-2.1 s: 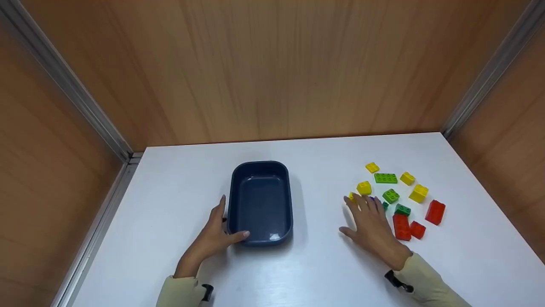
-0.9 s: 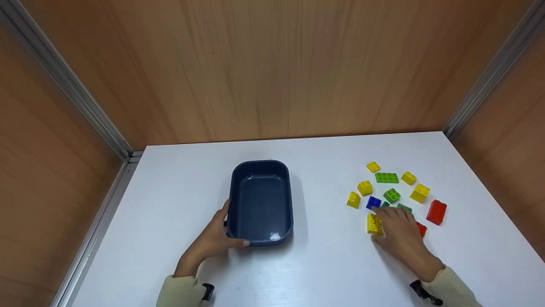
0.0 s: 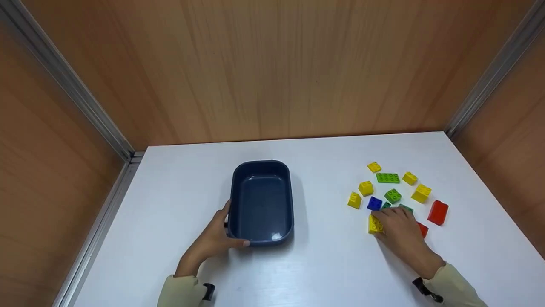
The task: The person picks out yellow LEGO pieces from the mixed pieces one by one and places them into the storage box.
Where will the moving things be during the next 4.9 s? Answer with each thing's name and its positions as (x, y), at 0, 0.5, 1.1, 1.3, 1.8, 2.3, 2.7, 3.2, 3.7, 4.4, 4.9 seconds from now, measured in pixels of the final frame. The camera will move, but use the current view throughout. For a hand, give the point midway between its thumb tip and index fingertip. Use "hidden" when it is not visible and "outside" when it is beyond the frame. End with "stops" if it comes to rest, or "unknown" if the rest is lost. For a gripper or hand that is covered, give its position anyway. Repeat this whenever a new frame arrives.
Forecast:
yellow rectangular LEGO brick: (375, 224) (372, 223) (371, 222) (371, 221) (363, 213) (335, 198) (313, 192) (298, 190) (291, 189) (278, 187) (269, 185)
right hand: (371, 226) (369, 225) (369, 224) (368, 223) (359, 215) (330, 199) (307, 193) (291, 191) (285, 189) (272, 187) (266, 184)

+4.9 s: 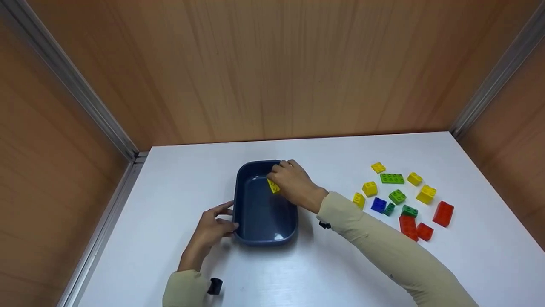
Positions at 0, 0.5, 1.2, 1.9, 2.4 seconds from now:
yellow rectangular LEGO brick: (273, 185) (268, 186) (265, 186) (261, 186) (259, 185)
right hand: (269, 184) (264, 185) (262, 184) (258, 183) (256, 183)

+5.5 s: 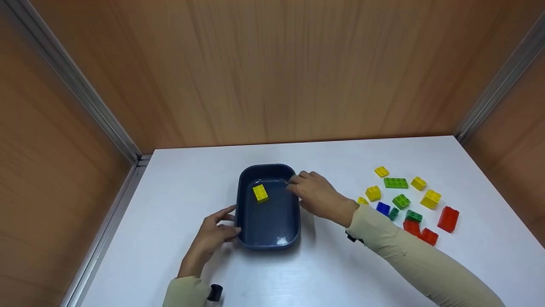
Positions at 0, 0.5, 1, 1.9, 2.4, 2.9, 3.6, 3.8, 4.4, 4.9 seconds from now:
small yellow square LEGO brick: (362, 201) (362, 201) (362, 201) (360, 207) (359, 206) (355, 201) (338, 191) (333, 190) (316, 188) (300, 187)
right hand: (290, 196) (321, 193) (351, 195) (356, 206) (355, 206) (352, 199) (333, 191) (328, 190) (310, 187) (294, 185)

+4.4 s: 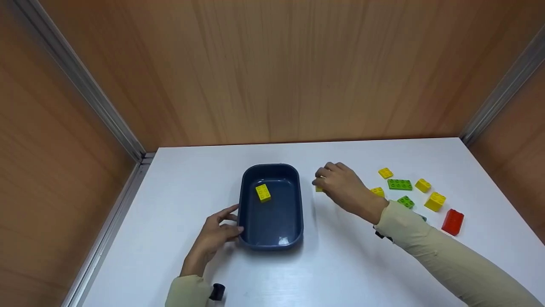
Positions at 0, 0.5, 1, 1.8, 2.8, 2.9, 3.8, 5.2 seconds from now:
small yellow square LEGO brick: (319, 188) (303, 187) (291, 187) (278, 185) (274, 189) (274, 190) (279, 193) (281, 192)
right hand: (313, 187) (297, 185) (284, 186) (272, 183) (268, 185) (269, 185) (274, 189) (276, 188)

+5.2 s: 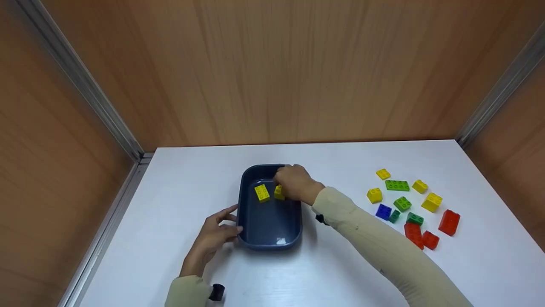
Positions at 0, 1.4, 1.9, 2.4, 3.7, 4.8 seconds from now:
right hand: (275, 188) (305, 188) (326, 188) (348, 190) (369, 195) (369, 192)

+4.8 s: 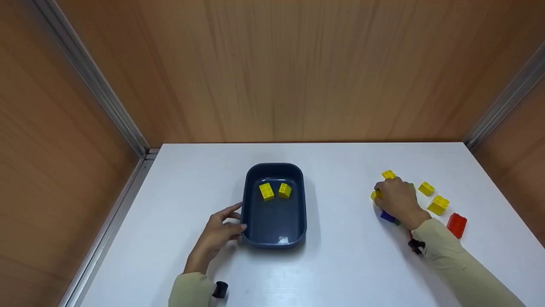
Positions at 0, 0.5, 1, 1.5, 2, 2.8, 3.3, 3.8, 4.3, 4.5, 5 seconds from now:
small yellow square LEGO brick: (376, 195) (369, 193) (359, 192) (348, 188) (334, 185) (308, 188) (290, 189) (274, 192) (266, 198) (263, 200) (262, 206)
right hand: (374, 193) (366, 191) (354, 191) (343, 187) (328, 185) (302, 186) (288, 188) (270, 190) (260, 198) (256, 199) (255, 202)

